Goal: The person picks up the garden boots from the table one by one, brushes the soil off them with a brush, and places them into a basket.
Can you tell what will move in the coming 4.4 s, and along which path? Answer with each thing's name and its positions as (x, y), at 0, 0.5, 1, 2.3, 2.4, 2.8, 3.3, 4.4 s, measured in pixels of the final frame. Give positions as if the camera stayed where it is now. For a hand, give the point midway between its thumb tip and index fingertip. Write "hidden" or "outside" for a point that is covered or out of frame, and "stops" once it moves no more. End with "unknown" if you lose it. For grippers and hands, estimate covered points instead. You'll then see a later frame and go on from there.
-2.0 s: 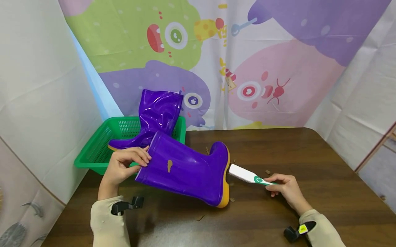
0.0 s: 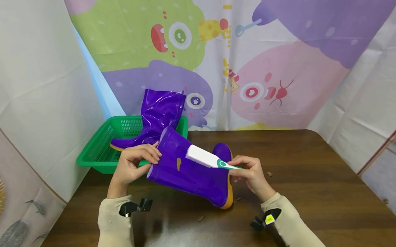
white and green scrub brush: (210, 160) (194, 168) (206, 165) (206, 162) (208, 161) (203, 169) (206, 163) (202, 164)
right hand: (225, 166) (212, 172) (220, 169) (220, 166) (221, 165) (219, 170) (220, 167) (215, 170)

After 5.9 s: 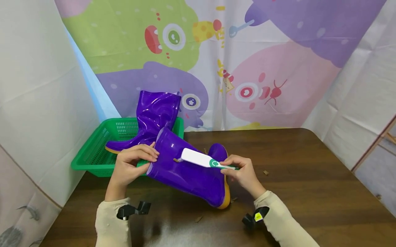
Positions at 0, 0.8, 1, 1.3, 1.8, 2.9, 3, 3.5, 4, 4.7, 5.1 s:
white and green scrub brush: (205, 161) (200, 160) (194, 165) (194, 166) (200, 163) (212, 154) (209, 155) (204, 171) (217, 170) (241, 166) (249, 165)
right hand: (218, 165) (214, 167) (208, 170) (206, 172) (213, 168) (223, 159) (221, 161) (217, 174) (229, 175) (247, 172) (253, 172)

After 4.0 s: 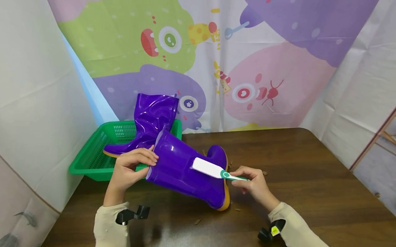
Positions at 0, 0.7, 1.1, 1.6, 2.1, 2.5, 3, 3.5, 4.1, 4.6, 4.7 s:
purple rubber boot with yellow sole: (189, 173) (189, 172) (190, 172) (192, 172) (200, 170) (207, 168) (212, 166) (216, 165) (220, 165) (210, 152) (210, 146)
white and green scrub brush: (216, 172) (240, 167) (247, 166) (245, 166) (247, 166) (248, 167) (248, 169) stops
left hand: (153, 165) (154, 165) (154, 166) (157, 166) (169, 164) (179, 160) (191, 152) (206, 144) (209, 123) (192, 102) (189, 98)
right hand: (227, 176) (246, 173) (252, 173) (250, 173) (253, 173) (255, 174) stops

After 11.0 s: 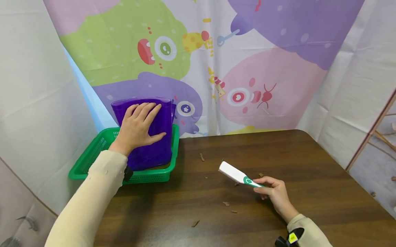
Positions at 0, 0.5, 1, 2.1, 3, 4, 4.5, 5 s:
white and green scrub brush: (241, 177) (241, 177) (241, 177) (247, 173) (273, 166) (278, 168) stops
left hand: (163, 120) (166, 117) (168, 133) (167, 137) (165, 149) (166, 151) (172, 151) (170, 151)
right hand: (249, 181) (249, 181) (249, 181) (254, 178) (277, 172) (281, 173) (282, 177) (282, 177)

